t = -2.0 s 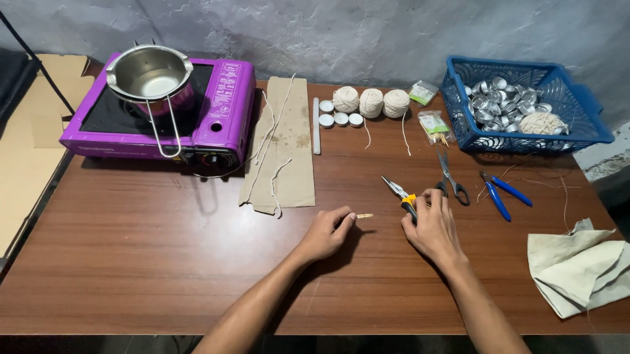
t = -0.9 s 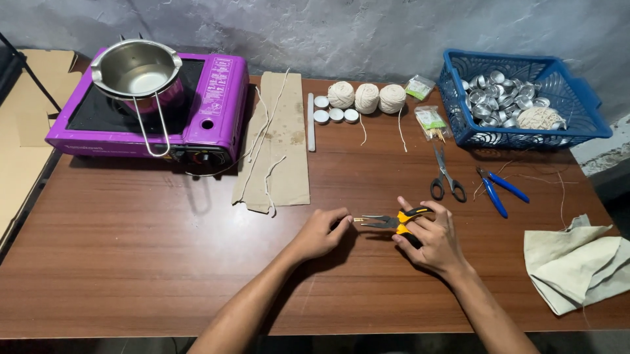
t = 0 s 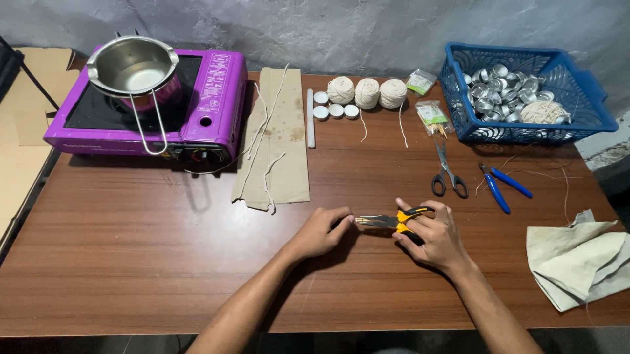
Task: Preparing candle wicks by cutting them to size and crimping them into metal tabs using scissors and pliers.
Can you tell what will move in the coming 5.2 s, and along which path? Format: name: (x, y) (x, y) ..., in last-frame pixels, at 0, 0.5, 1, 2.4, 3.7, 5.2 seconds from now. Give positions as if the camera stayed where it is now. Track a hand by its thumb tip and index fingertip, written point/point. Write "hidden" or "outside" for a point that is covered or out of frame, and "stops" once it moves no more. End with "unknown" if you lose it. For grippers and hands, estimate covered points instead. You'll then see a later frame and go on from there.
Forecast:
yellow and black needle-nose pliers: (398, 222) (397, 220) (399, 219) (401, 216) (418, 193) (429, 181)
wooden toothpick wick holder: (361, 220) (360, 219) (361, 219) (363, 220) (357, 208) (357, 209)
right hand: (393, 233)/(404, 230) (394, 233)/(405, 231) (392, 235)/(404, 234) (394, 235)/(407, 234) (422, 203)/(431, 210) (485, 91)/(498, 106)

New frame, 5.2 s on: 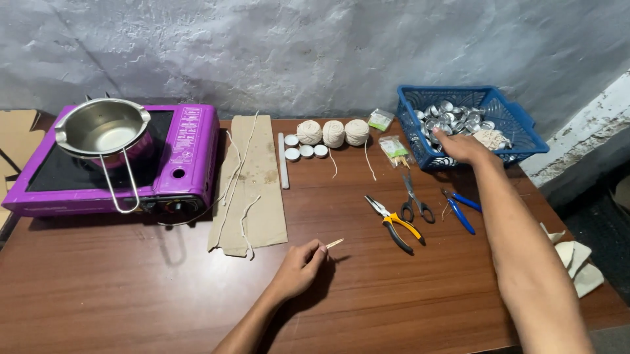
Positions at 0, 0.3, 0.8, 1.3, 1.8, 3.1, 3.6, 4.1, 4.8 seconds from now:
wooden toothpick wick holder: (334, 244) (335, 245) (337, 244) (336, 240) (336, 244) (335, 248) (377, 174) (371, 178) (372, 179)
empty aluminum tealight cup: hidden hidden hidden (379, 169) (370, 182) stops
right hand: (435, 126)/(449, 137) (431, 133)/(453, 141) (433, 134)/(449, 148) (383, 171)/(387, 168) (374, 201)/(380, 195) (343, 250)/(342, 245) (389, 180)/(391, 178) (382, 184)/(384, 180) (384, 184)/(386, 178)

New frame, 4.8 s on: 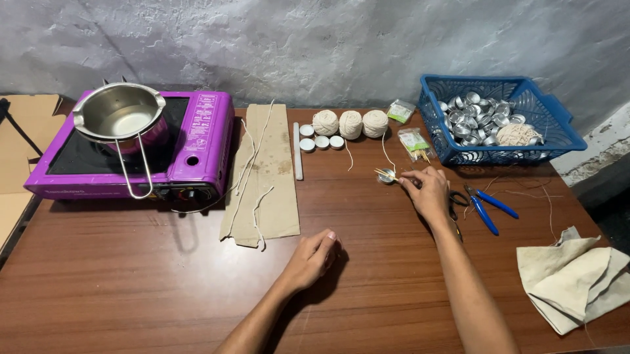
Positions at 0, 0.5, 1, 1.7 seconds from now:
black-handled scissors: (454, 198) (454, 198) (454, 198) (439, 201)
right hand: (400, 180)/(403, 174) (415, 213)/(418, 206) (428, 215)/(425, 209) (448, 207)/(458, 199)

